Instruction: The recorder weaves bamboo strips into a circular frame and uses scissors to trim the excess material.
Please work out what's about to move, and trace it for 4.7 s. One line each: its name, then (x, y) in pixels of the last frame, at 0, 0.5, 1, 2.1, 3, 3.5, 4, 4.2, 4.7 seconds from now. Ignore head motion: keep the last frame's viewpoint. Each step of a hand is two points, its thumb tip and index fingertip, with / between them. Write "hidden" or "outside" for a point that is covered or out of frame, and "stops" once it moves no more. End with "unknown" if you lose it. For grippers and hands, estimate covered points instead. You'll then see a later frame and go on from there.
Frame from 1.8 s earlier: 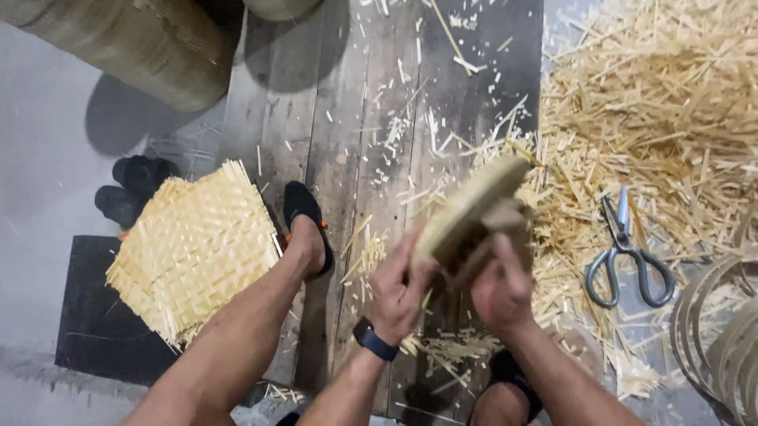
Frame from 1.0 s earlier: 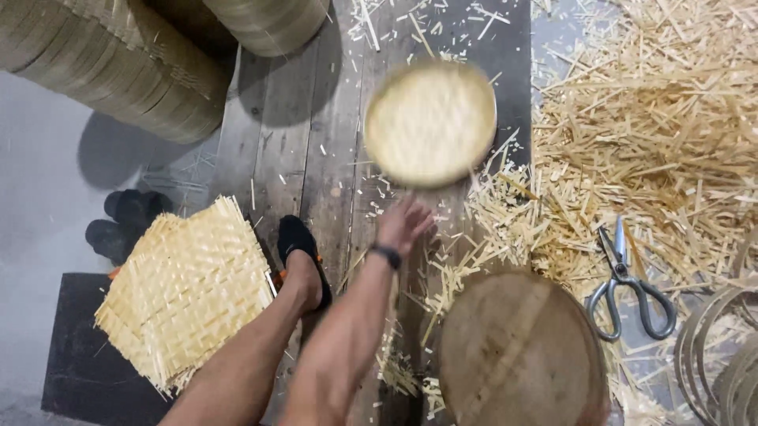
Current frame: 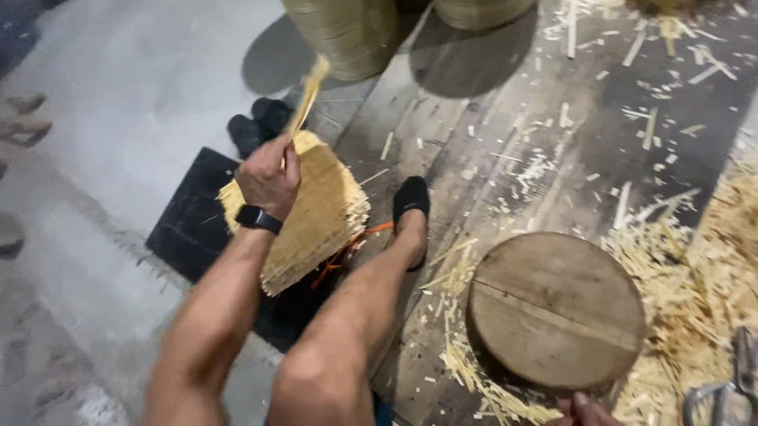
round wooden mold: (557, 311) hidden hidden hidden (528, 278) hidden hidden hidden hidden
woven bamboo mat: (306, 104) (551, 317) (536, 308) (548, 300) (585, 339) (543, 290) (540, 296) stops
woven bamboo mat: (306, 104) (539, 312) (479, 141) (301, 206) stops
left hand: (292, 143)/(290, 144) (546, 397)/(535, 391) (454, 206)/(461, 207) (478, 280)/(460, 265) (530, 363)/(536, 371) (473, 261)/(465, 250) (511, 345)/(536, 289) (510, 349)/(538, 290) (511, 354)/(532, 284)
right hand: (580, 397)/(565, 407) (670, 405)/(618, 380) (609, 387)/(599, 391) (526, 333)/(546, 303) (526, 333)/(541, 309) (519, 324)/(539, 294) outside outside outside

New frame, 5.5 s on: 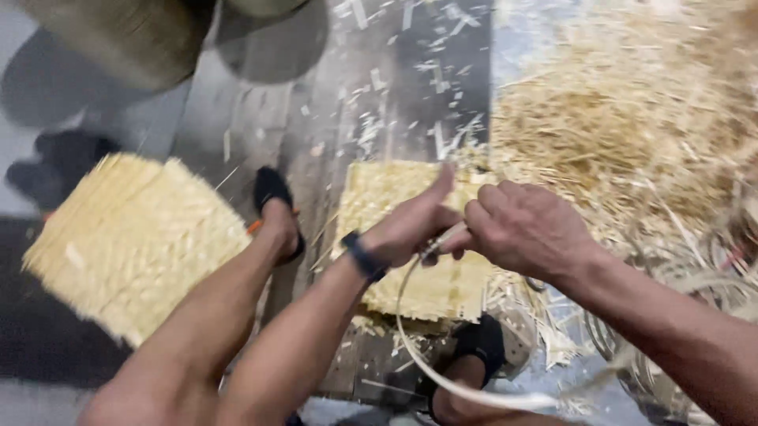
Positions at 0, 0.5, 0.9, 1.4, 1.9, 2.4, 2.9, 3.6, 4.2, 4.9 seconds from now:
woven bamboo mat: (415, 243) (415, 243) (415, 243) (415, 243) (415, 243) (415, 243) (415, 243) (414, 237) (417, 239) (405, 226)
thin bamboo hoop: (503, 317) (451, 182) (426, 216) (423, 217) (418, 236) (422, 237) (416, 241) (411, 244) (416, 240) (405, 226)
left hand: (441, 166)/(454, 249) (347, 164)/(369, 183) (322, 154)/(324, 176) (345, 199)/(346, 200) (348, 237)/(348, 227) (354, 235)/(351, 232) (352, 239)/(347, 236) (404, 179)/(404, 174) (394, 176)/(392, 184) (332, 212)/(324, 209)
right hand: (458, 237)/(500, 222) (529, 122)/(529, 106) (517, 183)/(507, 169) (495, 214)/(499, 197) (481, 237)/(488, 232) (485, 243)/(492, 238) (481, 242)/(482, 239) (396, 245)/(395, 228) (466, 193)/(463, 213) (561, 202)/(575, 218)

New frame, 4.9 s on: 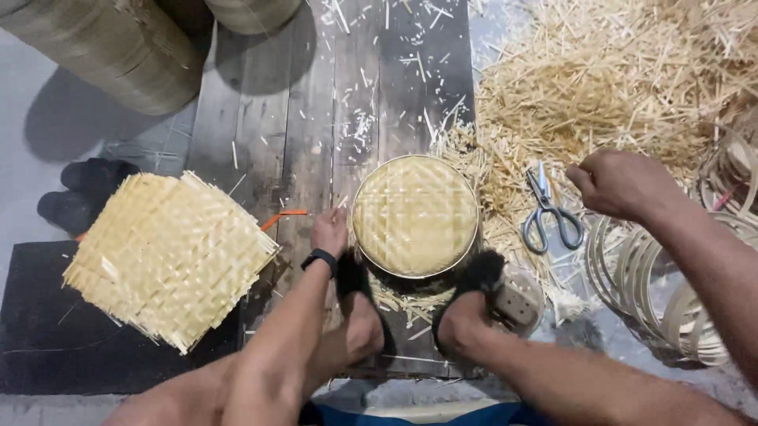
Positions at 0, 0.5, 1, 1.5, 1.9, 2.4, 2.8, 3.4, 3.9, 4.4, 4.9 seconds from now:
round wooden mold: hidden hidden (437, 239) (431, 242) (423, 235) (425, 239) (428, 241) (415, 240) (413, 236) (411, 243) (411, 245)
woven bamboo mat: (416, 217) (424, 243) (437, 242) (431, 242) (422, 235) (425, 239) (428, 241) (415, 240) (413, 236) (412, 242) (411, 245)
thin bamboo hoop: (416, 217) (424, 243) (437, 242) (431, 242) (422, 235) (425, 239) (428, 241) (415, 240) (413, 236) (412, 242) (411, 245)
large metal scissors: (546, 207) (546, 207) (546, 207) (553, 236) (510, 249) (493, 227) (493, 216) (505, 223) (492, 214) (471, 211) (480, 217)
left hand: (343, 210)/(335, 209) (348, 225)/(356, 229) (349, 201)/(350, 199) (465, 223)/(417, 195) (463, 237)/(434, 199) (460, 252)/(439, 204) (458, 263)/(451, 212) (452, 238)/(405, 218) (448, 265)/(420, 220) (436, 285)/(422, 233) (401, 269)/(431, 241)
right hand: (569, 173)/(587, 188) (498, 225)/(481, 233) (526, 229)/(501, 226) (544, 272)/(558, 272) (507, 264)/(524, 249) (493, 245)/(517, 243) (496, 232)/(510, 233) (505, 238)/(526, 225) (490, 229)/(512, 219) (489, 222)/(496, 218) (491, 234)/(505, 226)

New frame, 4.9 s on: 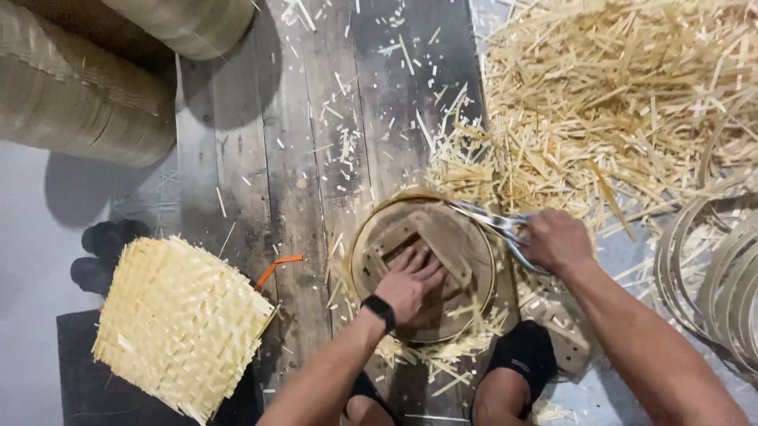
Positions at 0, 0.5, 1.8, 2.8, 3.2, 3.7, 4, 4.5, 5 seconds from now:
round wooden mold: (424, 269) (422, 261) (432, 268) (426, 273) (424, 269) (426, 269) (427, 272) (428, 279) (439, 288)
woven bamboo mat: (424, 269) (422, 260) (433, 267) (427, 272) (424, 268) (427, 268) (428, 271) (430, 278) (438, 288)
thin bamboo hoop: (424, 269) (422, 260) (433, 267) (427, 272) (424, 268) (427, 268) (428, 271) (430, 278) (438, 288)
large metal scissors: (502, 225) (507, 221) (517, 238) (510, 228) (506, 227) (510, 228) (511, 225) (505, 231) (595, 234)
left hand: (419, 294)/(444, 265) (465, 281)/(428, 221) (467, 297)/(455, 238) (462, 271)/(413, 250) (475, 297)/(435, 250) (464, 320)/(444, 262) (448, 330)/(447, 271) (428, 345)/(448, 288) (464, 210)/(452, 215)
right hand: (519, 242)/(537, 229) (516, 244)/(542, 231) (540, 253)/(548, 249) (531, 245)/(547, 239) (532, 246)/(544, 245) (520, 246)/(549, 240) (522, 246)/(544, 240) (522, 253)/(538, 247) (553, 262)/(552, 257)

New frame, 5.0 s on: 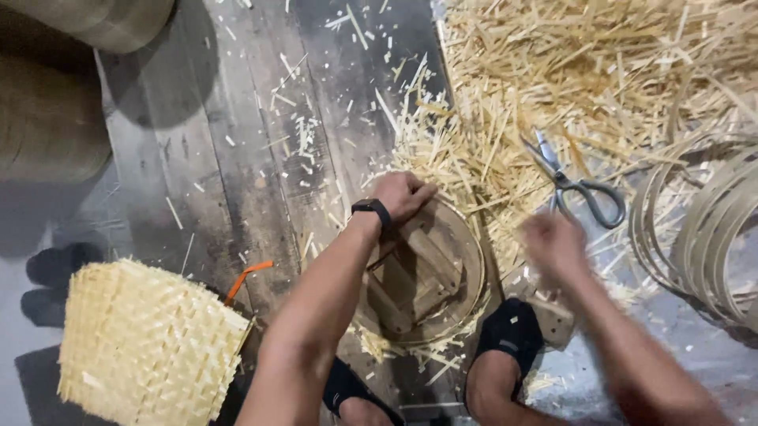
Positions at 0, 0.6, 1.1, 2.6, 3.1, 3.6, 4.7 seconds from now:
round wooden mold: (417, 272) (410, 274) (412, 241) hidden (467, 227) (452, 267) (392, 239)
woven bamboo mat: (417, 272) (410, 274) (412, 242) (321, 53) outside stops
woven bamboo mat: (156, 343) (156, 343) (156, 343) (156, 343) (152, 353) (294, 243) (459, 274)
thin bamboo hoop: (417, 272) (410, 274) (412, 242) (321, 53) outside stops
left hand: (435, 189)/(423, 196) (395, 193)/(391, 192) (347, 251)/(346, 252) (342, 184)/(336, 178) (240, 367)/(210, 344) (351, 295)/(353, 275) (443, 336)/(443, 336)
right hand: (527, 233)/(526, 227) (470, 278)/(478, 280) (479, 262)/(482, 257) unknown

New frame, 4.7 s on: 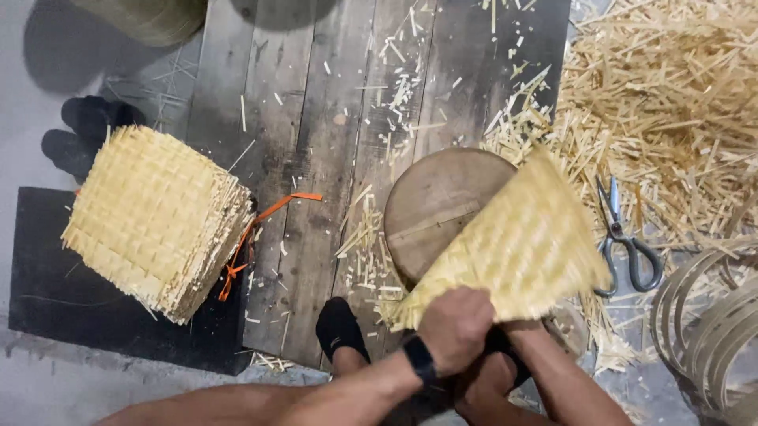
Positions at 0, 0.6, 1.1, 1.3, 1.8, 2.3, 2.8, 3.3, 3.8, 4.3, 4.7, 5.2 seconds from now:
woven bamboo mat: (521, 254) (476, 232) (469, 226) (469, 226) (469, 226) (469, 226) (469, 226) (469, 226) (469, 226) (469, 226) (469, 226) (459, 227)
thin bamboo hoop: hidden hidden outside outside (569, 203) (478, 213) (479, 241) (467, 218) (470, 224) (473, 221) (466, 230) (456, 228)
left hand: (473, 308)/(475, 307) (416, 226)/(397, 188) (461, 278)/(473, 224) (460, 282)/(473, 223) (398, 174)/(423, 179) (368, 171)/(369, 184) (362, 167)/(371, 184) (389, 208)/(388, 187) (393, 214)/(389, 203) (394, 215)/(389, 209) (424, 187)/(419, 165) (464, 154)/(461, 155)
right hand: (457, 271)/(466, 237) (466, 263)/(476, 229) outside outside (646, 289)/(616, 252) (607, 198)/(582, 217) (585, 212)/(583, 166) (551, 230)/(558, 218) (553, 232)/(563, 224) (554, 235)/(562, 227) (485, 257)/(504, 238) (469, 195)/(474, 189)

